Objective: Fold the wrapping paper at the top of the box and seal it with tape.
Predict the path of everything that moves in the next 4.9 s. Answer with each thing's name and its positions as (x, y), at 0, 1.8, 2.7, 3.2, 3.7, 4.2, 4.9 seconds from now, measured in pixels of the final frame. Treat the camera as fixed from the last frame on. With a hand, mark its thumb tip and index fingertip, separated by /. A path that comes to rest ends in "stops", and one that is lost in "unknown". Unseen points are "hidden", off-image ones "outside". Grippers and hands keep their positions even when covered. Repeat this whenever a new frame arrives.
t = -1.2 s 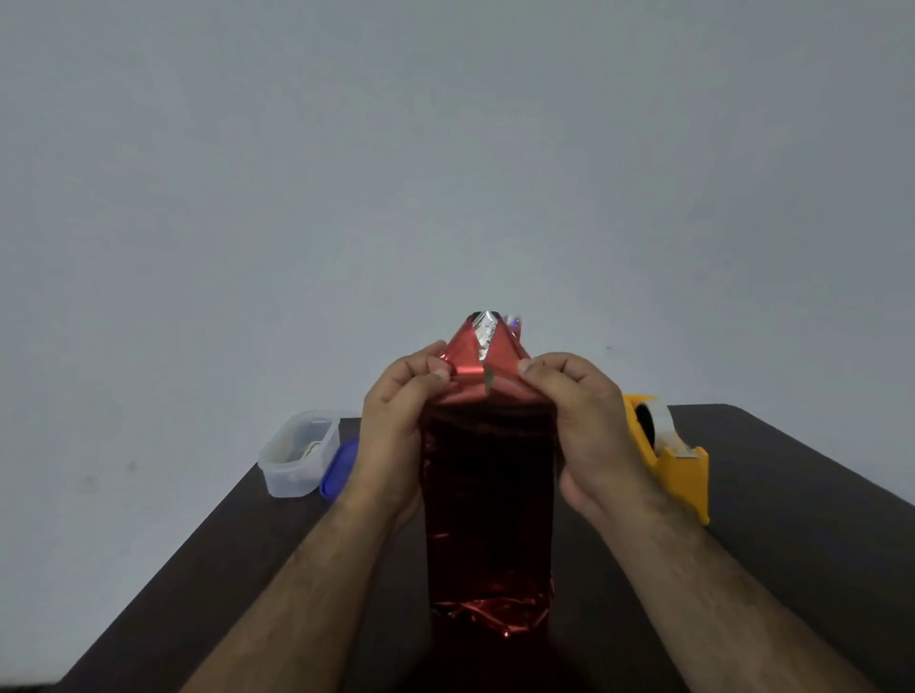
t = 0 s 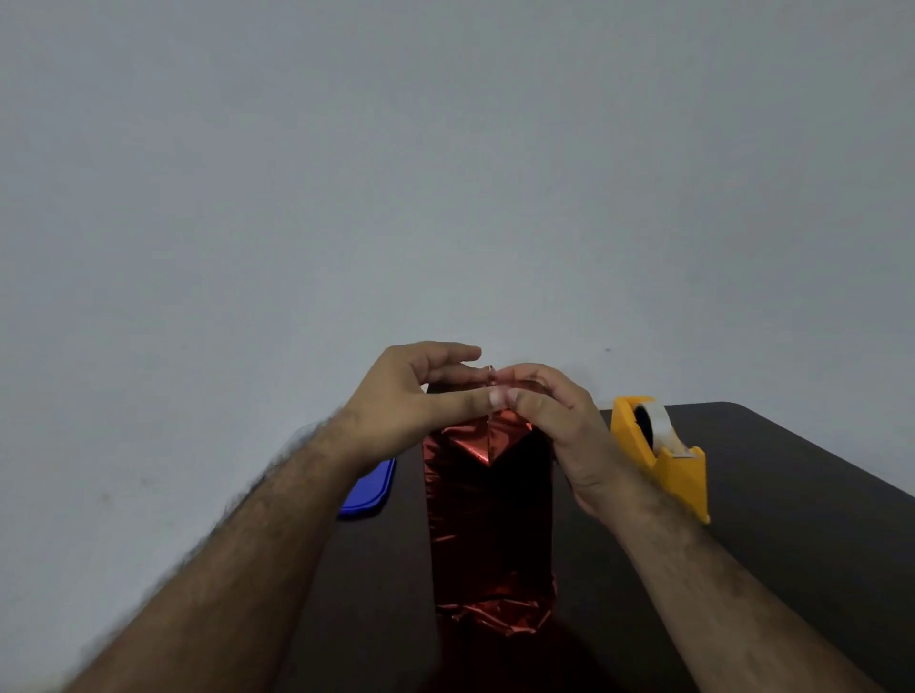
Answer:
piece of clear tape: hidden hidden hidden hidden (701, 477) (626, 432) (504, 360)
left hand: (498, 399)/(479, 355) (516, 412)/(488, 360) (512, 408)/(489, 364) (509, 408)/(483, 365) (510, 407)/(486, 365) (509, 404)/(486, 367) (521, 416)/(487, 365)
right hand: (506, 387)/(497, 378) (667, 451)/(694, 448) (671, 445)/(685, 452) (690, 477)/(717, 490) (694, 479)/(718, 500) (686, 525)/(726, 528) (491, 359)/(500, 364)

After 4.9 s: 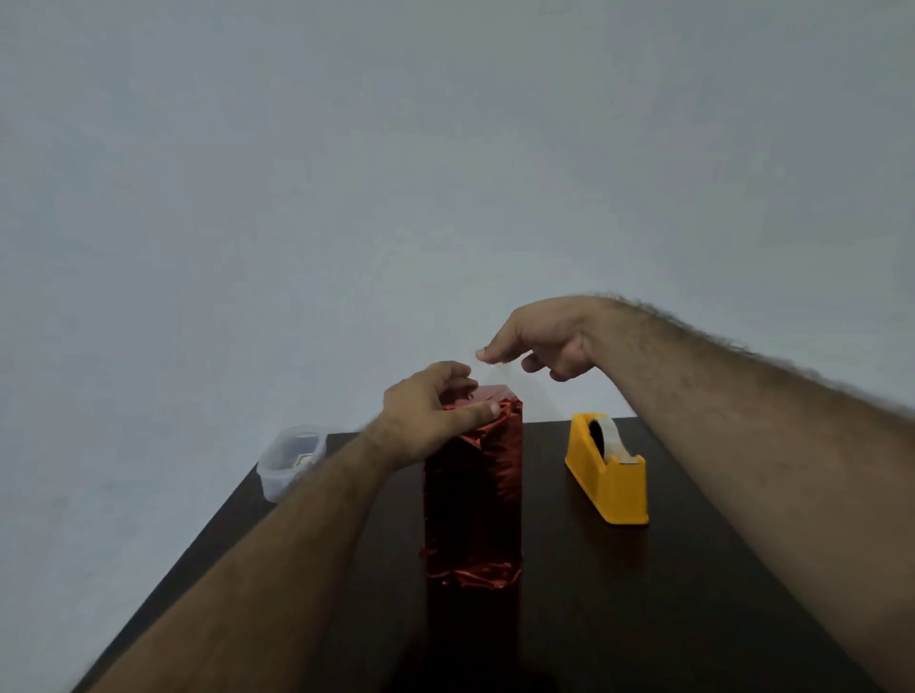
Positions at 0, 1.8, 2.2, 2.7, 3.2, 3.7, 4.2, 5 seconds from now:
piece of clear tape: (488, 367) (487, 390) (496, 389) (479, 391) hidden hidden hidden hidden
left hand: (501, 410)/(470, 372) (493, 403)/(451, 355) (494, 399)/(457, 355) (431, 338)/(435, 322) (460, 386)/(462, 390) (427, 363)/(438, 357) (456, 378)/(446, 368) (547, 427)/(497, 395)
right hand: (477, 366)/(482, 372) (511, 395)/(535, 385) (516, 383)/(535, 370) (508, 319)/(500, 364) (494, 375)/(492, 378) (490, 360)/(485, 367) (481, 363)/(488, 337) (517, 378)/(529, 376)

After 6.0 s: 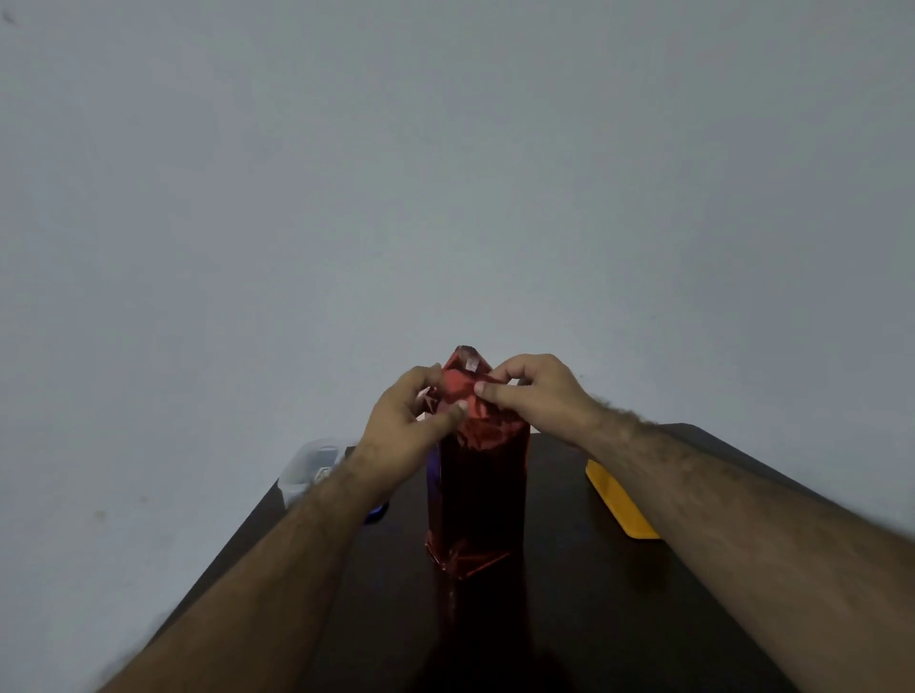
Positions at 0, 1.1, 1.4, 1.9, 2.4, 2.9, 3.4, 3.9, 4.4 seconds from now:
box wrapped in red foil paper: (478, 472) (486, 478) (484, 482) (476, 482) (483, 490) (488, 493) stops
left hand: (465, 408)/(455, 396) (453, 386)/(438, 371) (483, 404)/(461, 389) (468, 392)/(468, 405) (457, 400)/(463, 410) (463, 415)/(469, 396) (478, 399)/(485, 414) (500, 417)/(486, 409) (500, 397)/(454, 369)
right hand: (476, 388)/(485, 393) (485, 384)/(481, 372) (485, 378)/(479, 367) (486, 377)/(486, 378) (482, 378)/(484, 386) (495, 404)/(512, 409) (505, 410)/(510, 387) (506, 407)/(517, 383) (599, 416)/(603, 411)

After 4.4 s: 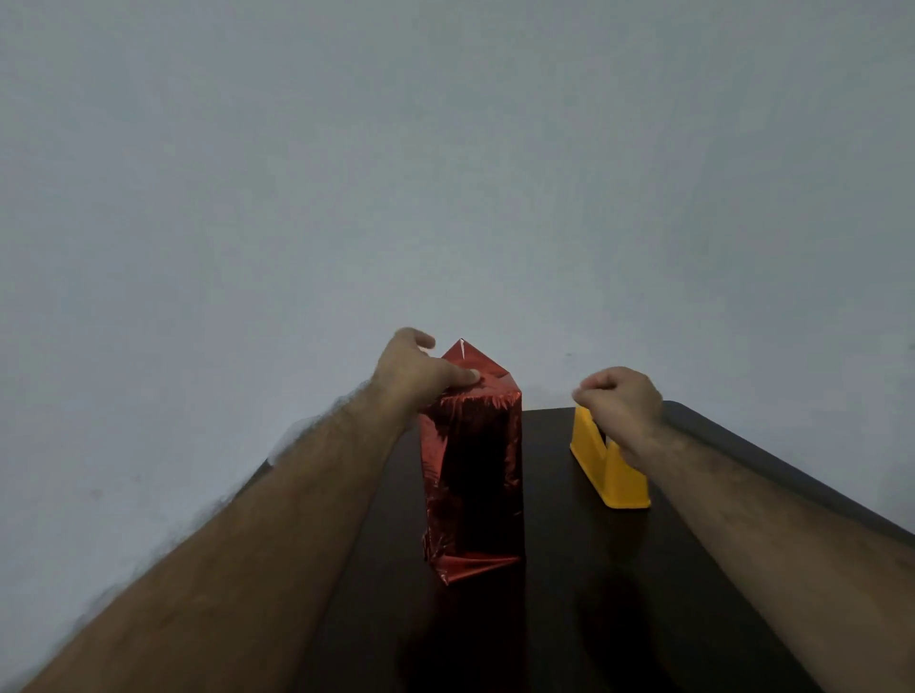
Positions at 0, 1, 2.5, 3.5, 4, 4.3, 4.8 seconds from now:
piece of clear tape: hidden hidden (633, 453) (524, 353) (498, 364) (497, 375) (495, 382)
left hand: (481, 372)/(437, 345) (481, 401)/(484, 374) stops
right hand: (580, 391)/(585, 387) (624, 426)/(634, 427) (629, 464)/(647, 461) (515, 348)/(524, 350) (501, 365)/(510, 364) (500, 372)/(515, 361) (491, 381)/(521, 365)

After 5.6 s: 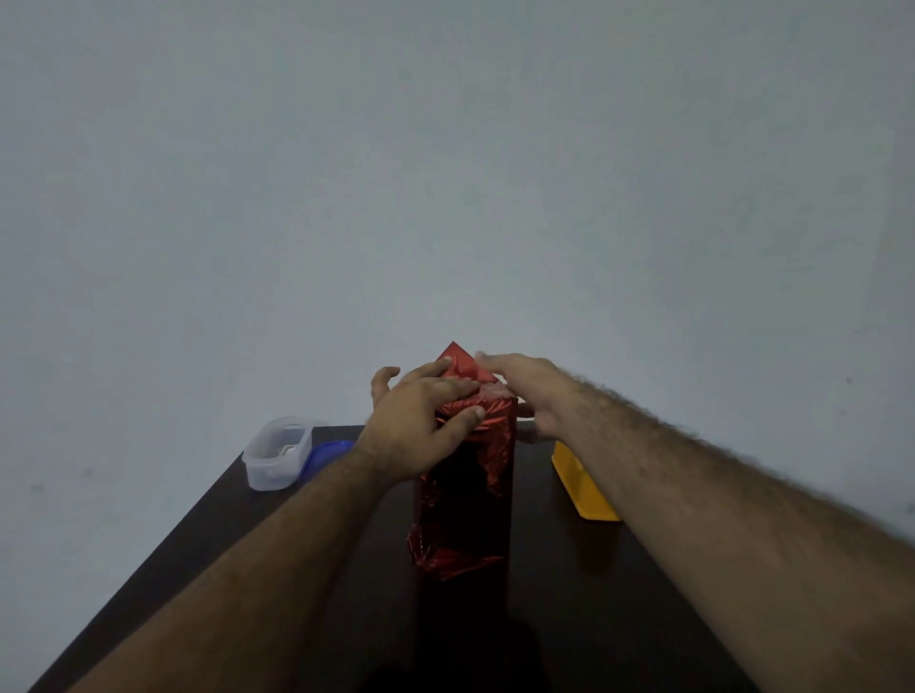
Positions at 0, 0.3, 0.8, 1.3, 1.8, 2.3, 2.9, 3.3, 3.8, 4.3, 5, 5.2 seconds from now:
box wrapped in red foil paper: (465, 472) (466, 471) (464, 472) (466, 473) (459, 447) stops
piece of clear tape: hidden hidden hidden hidden hidden hidden hidden hidden (604, 468) (605, 470) (594, 454) (584, 416)
left hand: (476, 405)/(477, 378) (477, 406)/(474, 381) (477, 403)/(474, 376) (448, 382)/(466, 352) (543, 452)/(552, 445) (592, 439)/(588, 455) (600, 449)/(601, 446) (602, 464)/(587, 461) (599, 466)/(589, 466) (599, 476)/(591, 476) (589, 452)/(592, 458) (580, 420)/(583, 426)
right hand: (473, 364)/(479, 380) (482, 384)/(483, 396) (481, 382)/(484, 395) (519, 379)/(495, 399) (587, 457)/(625, 425) (588, 480)/(597, 474) (589, 480)/(605, 482) (590, 485)/(601, 485) (590, 486)/(600, 487) (595, 491)/(601, 485) (604, 498)/(627, 454) (589, 440)/(584, 423)

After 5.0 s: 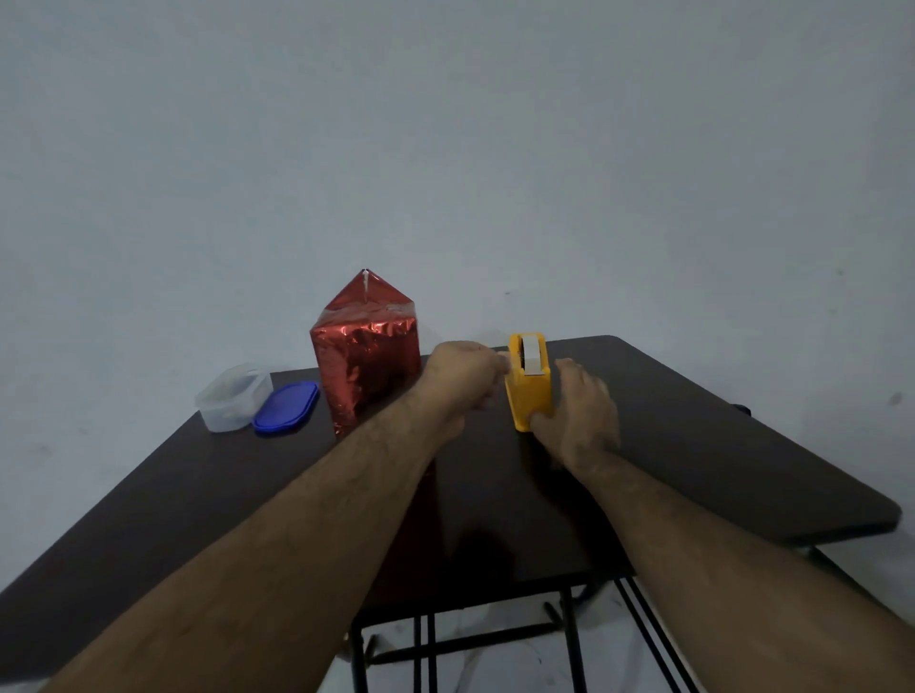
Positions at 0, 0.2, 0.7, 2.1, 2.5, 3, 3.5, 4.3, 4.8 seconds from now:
box wrapped in red foil paper: (369, 363) (369, 363) (373, 393) (379, 393) (375, 392) (377, 392) (374, 390) (366, 391) (364, 398)
piece of clear tape: (509, 366) (484, 327) (325, 253) (347, 319) (339, 318) (347, 316) hidden hidden hidden
left hand: (501, 364)/(503, 370) (476, 330)/(478, 336) (308, 270)/(319, 271) (326, 319)/(324, 321) (331, 323)/(296, 306) (345, 303)/(318, 314) (330, 305)/(327, 287) (340, 297)/(344, 289) (341, 293)/(354, 290)
right hand: (535, 410)/(561, 365) (508, 353)/(505, 336) (344, 306)/(377, 311) (358, 314)/(387, 312) (358, 313)/(385, 313) (357, 311)/(381, 312) (372, 270)/(400, 294) (381, 296)/(380, 284) (373, 326)/(359, 283)

